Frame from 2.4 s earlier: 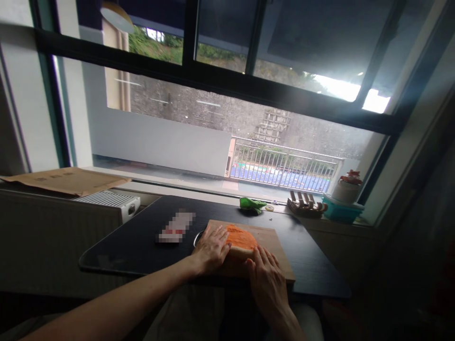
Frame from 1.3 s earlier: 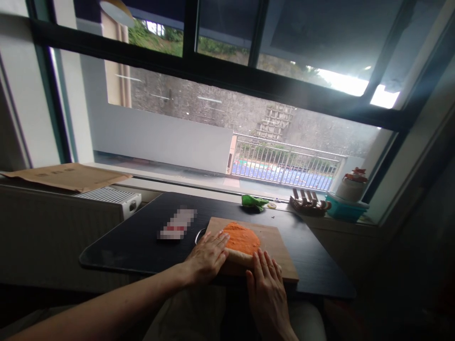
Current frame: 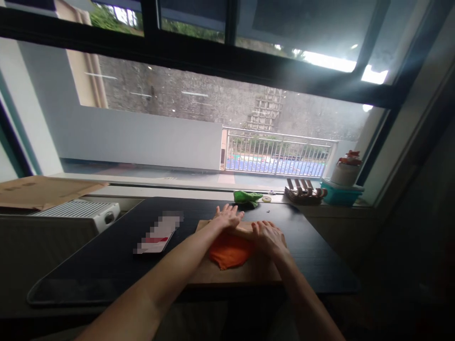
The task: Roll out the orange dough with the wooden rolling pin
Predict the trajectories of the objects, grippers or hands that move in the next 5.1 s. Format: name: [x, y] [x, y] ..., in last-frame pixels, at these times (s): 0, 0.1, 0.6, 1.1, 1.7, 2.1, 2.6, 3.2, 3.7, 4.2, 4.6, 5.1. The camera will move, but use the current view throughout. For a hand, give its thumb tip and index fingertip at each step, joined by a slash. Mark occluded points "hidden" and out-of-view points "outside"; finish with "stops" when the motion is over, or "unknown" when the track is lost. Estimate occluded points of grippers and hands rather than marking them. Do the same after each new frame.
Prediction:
wooden rolling pin: [245, 229] [244, 229] [241, 240] [241, 227] [239, 228] [240, 226] [236, 227] [238, 228] [232, 229] stops
left hand: [244, 212]/[238, 207] [244, 212]/[239, 207] [235, 231]/[234, 221] [240, 211]/[238, 206] [236, 220]/[237, 214] [237, 214]/[235, 211] [232, 222]/[232, 218] [236, 217]/[234, 218] [228, 225]/[226, 217] [229, 218]/[228, 217] [226, 222]/[223, 214] [229, 215]/[226, 213]
right hand: [255, 225]/[256, 230] [255, 226]/[256, 231] [245, 247]/[251, 233] [249, 220]/[251, 221] [247, 222]/[252, 218] [247, 218]/[251, 217] [244, 224]/[249, 221] [246, 220]/[249, 222] [240, 225]/[244, 223] [239, 219]/[243, 224] [239, 222]/[241, 223] [239, 215]/[242, 222]

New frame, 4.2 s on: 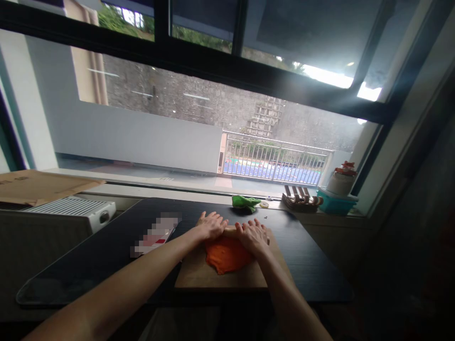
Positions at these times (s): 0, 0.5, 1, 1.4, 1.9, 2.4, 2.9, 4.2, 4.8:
wooden rolling pin: [230, 232] [229, 232] [231, 231] [229, 234] [231, 227] [230, 239] [233, 232] [236, 241] [229, 254]
left hand: [227, 222]/[226, 222] [225, 226]/[221, 218] [227, 219]/[224, 217] [224, 228]/[220, 219] [229, 214]/[224, 212] [218, 236]/[217, 228] [230, 221]/[225, 221] [231, 229]/[230, 225] [212, 238]/[213, 226]
right hand: [238, 224]/[241, 229] [237, 227]/[240, 228] [237, 220]/[240, 226] [237, 231]/[241, 227] [238, 214]/[241, 220] [232, 248]/[243, 234] [239, 222]/[239, 224] [246, 239]/[247, 235] [239, 257]/[242, 244]

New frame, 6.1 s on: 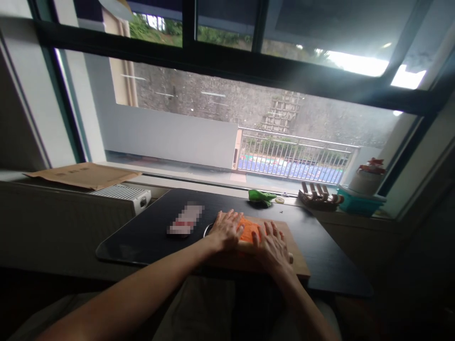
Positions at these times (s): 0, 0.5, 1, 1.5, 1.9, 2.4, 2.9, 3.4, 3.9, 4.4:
wooden rolling pin: [246, 247] [247, 240] [259, 230] [261, 230] [266, 265] [271, 259] [273, 247] [265, 221] [250, 218] [232, 217]
left hand: [242, 231]/[242, 219] [243, 215]/[242, 207] [233, 261]/[237, 219] [240, 236]/[241, 213] [223, 225]/[226, 218] [222, 225]/[226, 219] [221, 226]/[225, 219] [224, 232]/[227, 224] [239, 221]/[242, 216] [220, 223]/[224, 216]
right hand: [256, 239]/[259, 232] [258, 227]/[259, 228] [277, 225]/[277, 233] [278, 229]/[280, 240] [285, 258]/[295, 273] [291, 261]/[300, 274] [291, 247]/[298, 260] [276, 219]/[281, 231] [260, 209]/[263, 217] [284, 222]/[282, 222]

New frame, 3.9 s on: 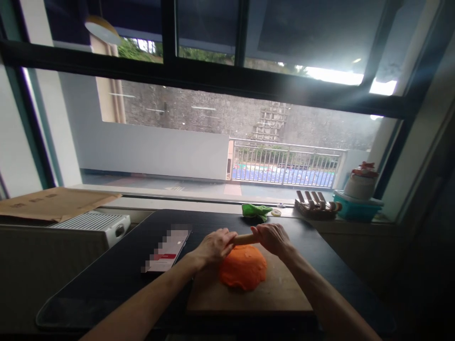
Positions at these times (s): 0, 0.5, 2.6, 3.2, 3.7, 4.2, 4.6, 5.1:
wooden rolling pin: [245, 240] [224, 241] [242, 256] [240, 270] [240, 266] [241, 263] [233, 284] [236, 273]
left hand: [232, 246]/[236, 238] [210, 251]/[215, 240] [227, 257]/[234, 251] [227, 258]/[231, 253] [235, 245]/[231, 239] [238, 239]/[233, 235] [221, 268]/[224, 254] [233, 252]/[231, 240]
right hand: [255, 228]/[260, 236] [284, 240]/[281, 240] [260, 236]/[257, 234] [252, 268]/[254, 256] [249, 270]/[255, 259] [252, 255]/[256, 249] [245, 307]/[247, 279] [241, 277]/[246, 262]

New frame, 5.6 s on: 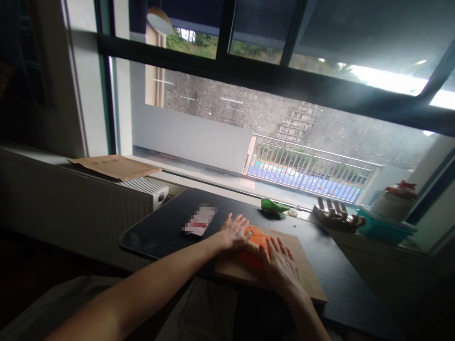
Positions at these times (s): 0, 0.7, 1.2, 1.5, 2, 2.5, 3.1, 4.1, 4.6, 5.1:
wooden rolling pin: [252, 247] [254, 249] [259, 235] [256, 243] [260, 234] [258, 235] [256, 239] [257, 238] [262, 232] [255, 242]
left hand: [253, 232]/[249, 223] [254, 232]/[251, 220] [258, 219]/[252, 210] [256, 228]/[250, 216] [259, 215]/[253, 207] [258, 215]/[253, 207] [255, 222]/[249, 213] [255, 225]/[250, 215] [260, 215]/[253, 206] [253, 233]/[250, 221]
right hand: [263, 249]/[267, 241] [265, 243]/[268, 237] [269, 227]/[275, 222] [266, 236]/[272, 229] [269, 222]/[275, 219] [269, 223]/[274, 218] [267, 232]/[273, 225] [267, 233]/[272, 227] [271, 219]/[275, 219] [265, 242]/[266, 237]

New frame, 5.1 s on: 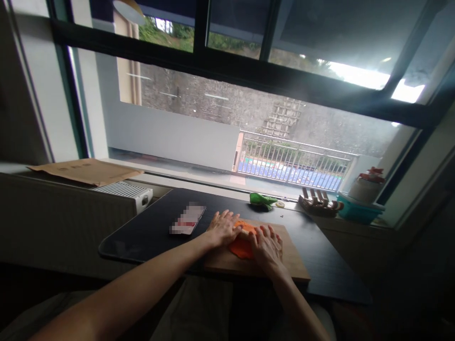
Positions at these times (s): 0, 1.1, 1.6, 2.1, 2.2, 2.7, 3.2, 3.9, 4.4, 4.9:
wooden rolling pin: [245, 235] [247, 232] [251, 227] [256, 236] [251, 235] [247, 238] [250, 235] [251, 223] [243, 235] [245, 221]
left hand: [242, 226]/[239, 215] [243, 223]/[240, 213] [239, 211]/[238, 209] [263, 211]/[261, 206] [265, 212]/[263, 208] [259, 214]/[256, 208] [253, 218]/[252, 215] [252, 209]/[249, 206] [227, 231]/[233, 221] [242, 211]/[239, 212]
right hand: [253, 234]/[255, 229] [256, 232]/[259, 226] [267, 230]/[266, 236] [267, 253]/[265, 239] [279, 250]/[276, 240] [287, 234]/[282, 230] [265, 236]/[263, 226] [262, 217]/[260, 221] [242, 245]/[245, 232] [252, 216]/[252, 219]

